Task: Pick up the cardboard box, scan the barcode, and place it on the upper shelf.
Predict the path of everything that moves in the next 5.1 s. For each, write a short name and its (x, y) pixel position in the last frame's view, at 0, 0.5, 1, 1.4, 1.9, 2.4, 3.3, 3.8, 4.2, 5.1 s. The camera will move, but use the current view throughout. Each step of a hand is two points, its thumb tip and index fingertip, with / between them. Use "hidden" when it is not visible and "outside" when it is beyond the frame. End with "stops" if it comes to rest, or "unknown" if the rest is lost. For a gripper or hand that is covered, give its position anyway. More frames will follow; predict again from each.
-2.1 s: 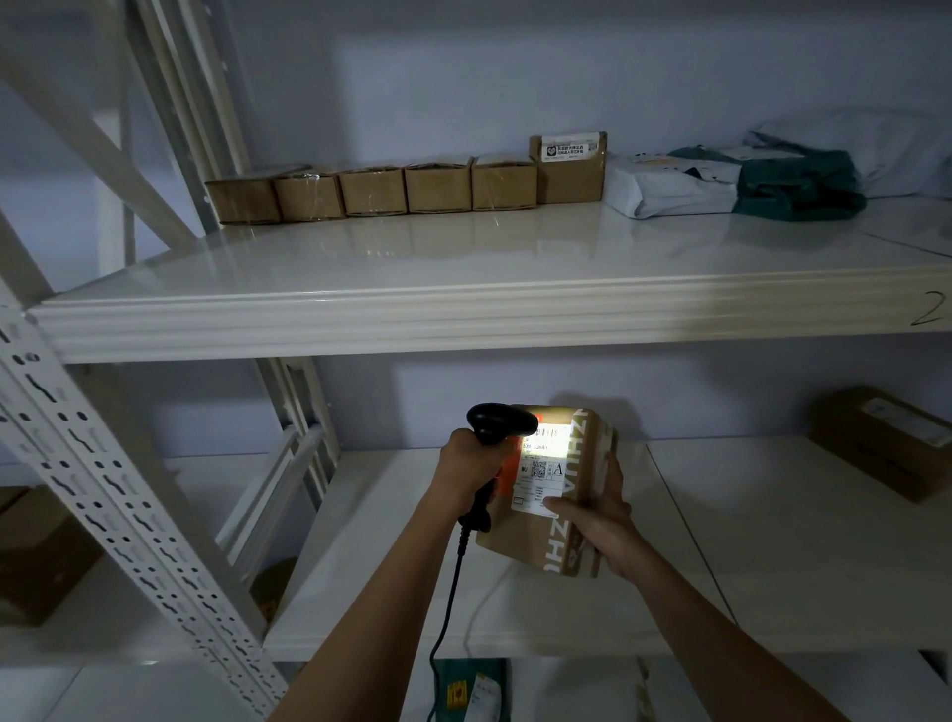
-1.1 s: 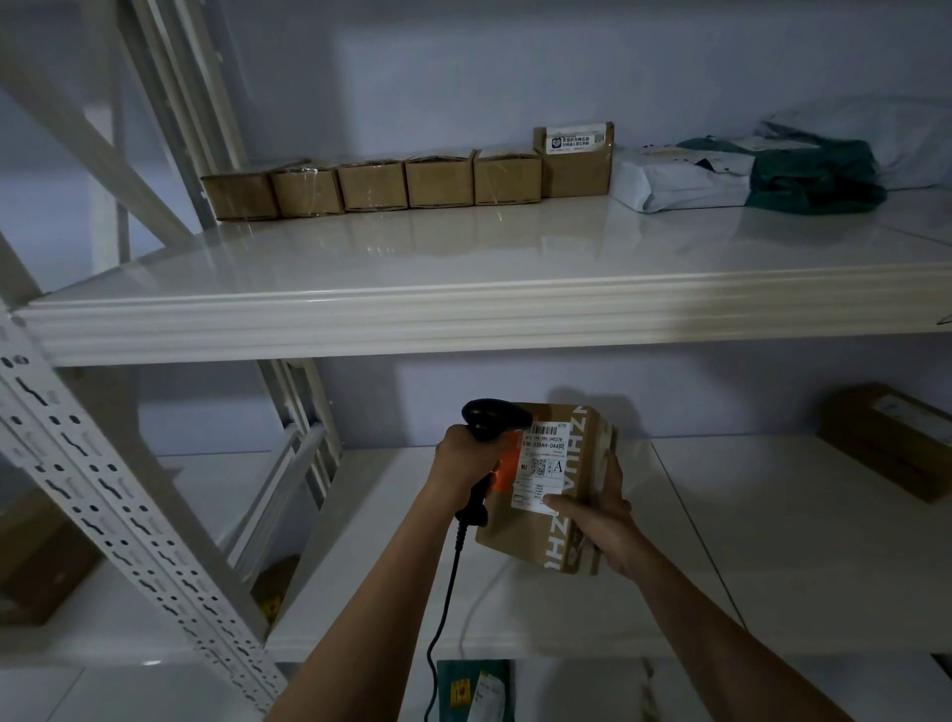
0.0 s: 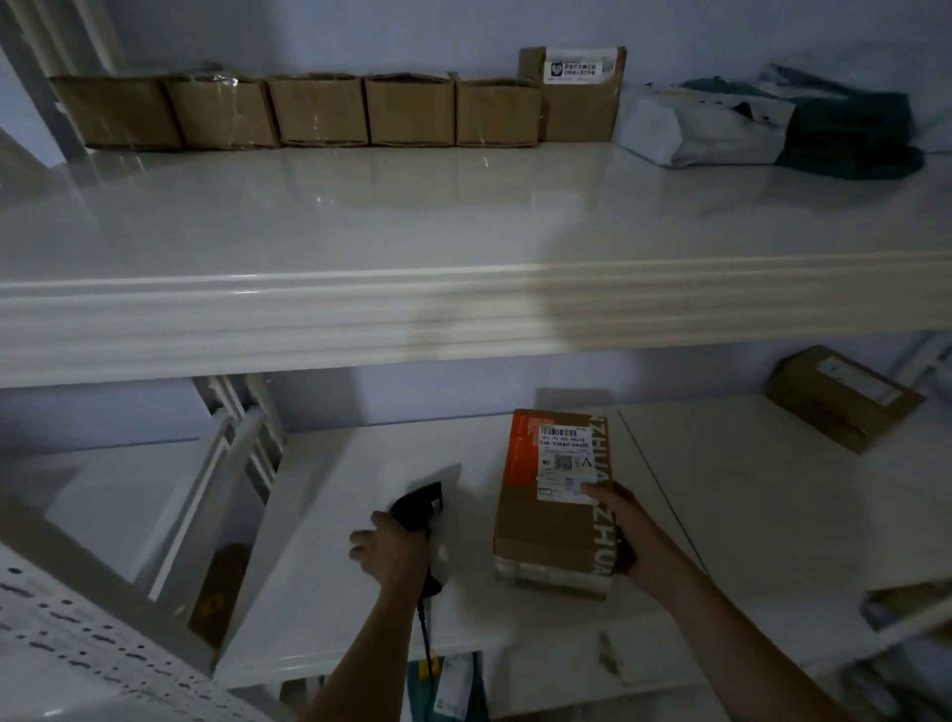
cardboard box with orange corner: (556, 499) (772, 524) outside outside outside outside outside outside outside outside
left hand: (415, 533)/(393, 536) (715, 475)/(762, 496) outside outside outside outside outside outside outside (936, 411)/(923, 417)
right hand: (574, 485)/(571, 480) (863, 513)/(808, 504) outside unknown

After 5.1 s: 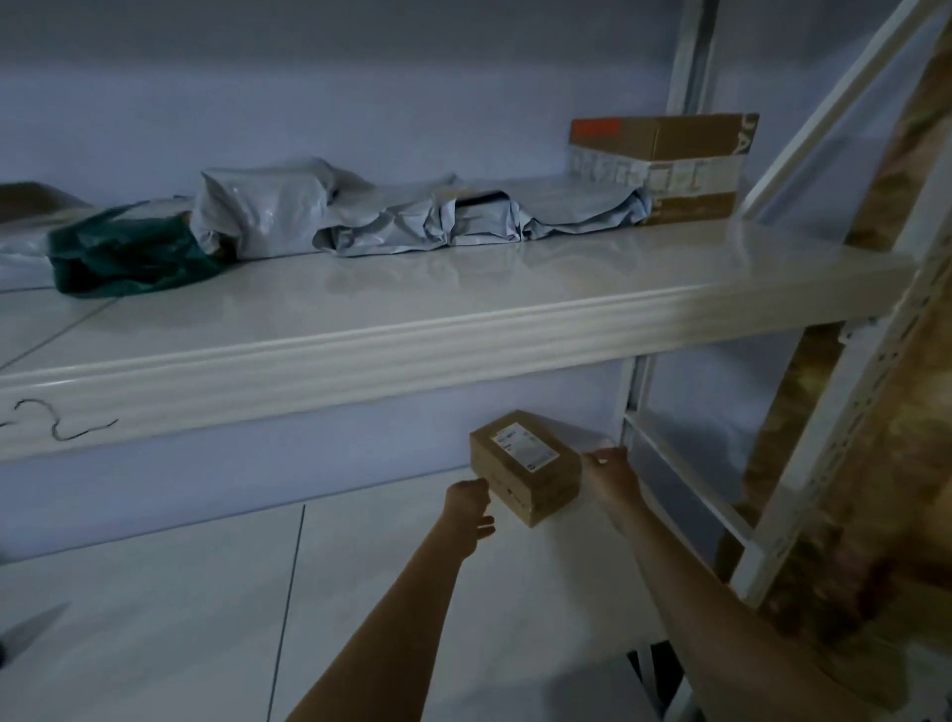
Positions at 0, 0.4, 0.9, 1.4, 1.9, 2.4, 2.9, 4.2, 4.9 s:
small brown box with white label: (525, 466) (527, 476) (520, 510) (400, 541) (175, 632) (96, 612) (113, 605) (62, 583) (66, 587)
left hand: (490, 485)/(490, 491) (520, 463)/(510, 476) (494, 482)/(478, 501) (363, 527)/(348, 539) (50, 656)/(54, 665) outside outside outside outside
right hand: (587, 455)/(588, 461) (562, 437)/(575, 448) (526, 471)/(538, 494) (393, 512)/(412, 515) (106, 634)/(171, 605) (28, 608)/(85, 580) (29, 601)/(108, 566) outside/(37, 556) outside/(47, 557)

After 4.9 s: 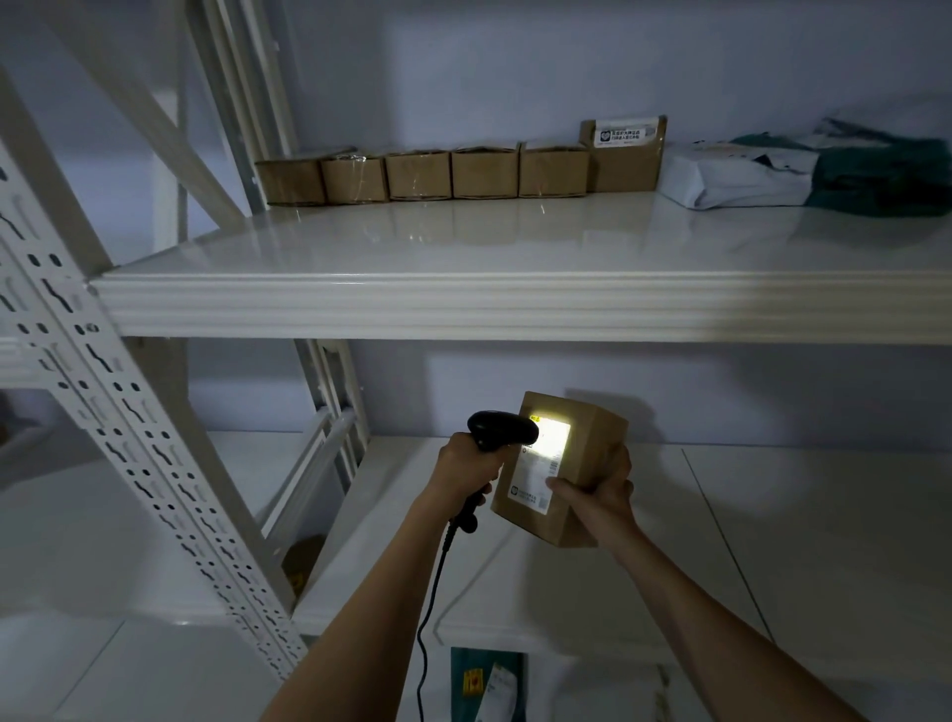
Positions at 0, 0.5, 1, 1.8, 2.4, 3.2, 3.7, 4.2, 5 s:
black barcode scanner: (491, 450) (492, 452) (493, 451) (470, 534) (477, 538) (477, 534) (477, 534) hidden hidden
small brown box with white label: (561, 467) (568, 470) (570, 471) (574, 505) (577, 485) (794, 530) outside hidden outside
left hand: (506, 450)/(501, 463) (506, 454)/(504, 461) (507, 453)/(506, 455) (477, 537)/(465, 545) (473, 500)/(449, 495) (767, 477)/(793, 491) outside unknown
right hand: (549, 482)/(617, 440) (558, 484)/(624, 441) (560, 486)/(627, 445) (584, 495)/(607, 506) (590, 466)/(603, 483) (856, 492)/(812, 499) outside unknown

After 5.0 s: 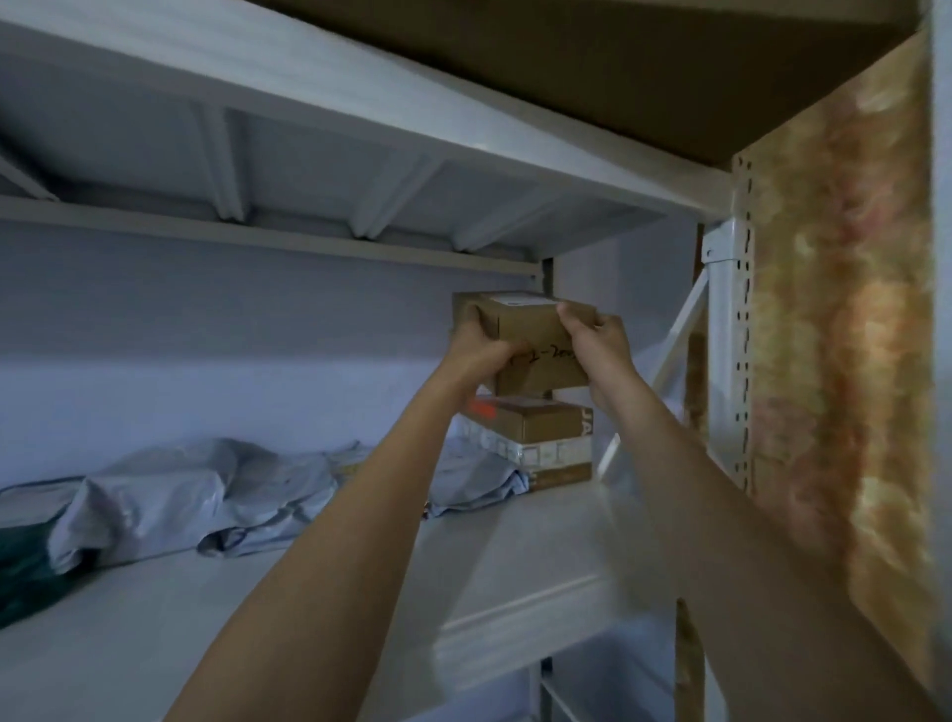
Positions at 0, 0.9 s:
small brown box with white label: (528, 341) (533, 373)
left hand: (540, 343)/(514, 323) (532, 381)/(517, 373)
right hand: (557, 298)/(574, 316) (570, 379)/(573, 375)

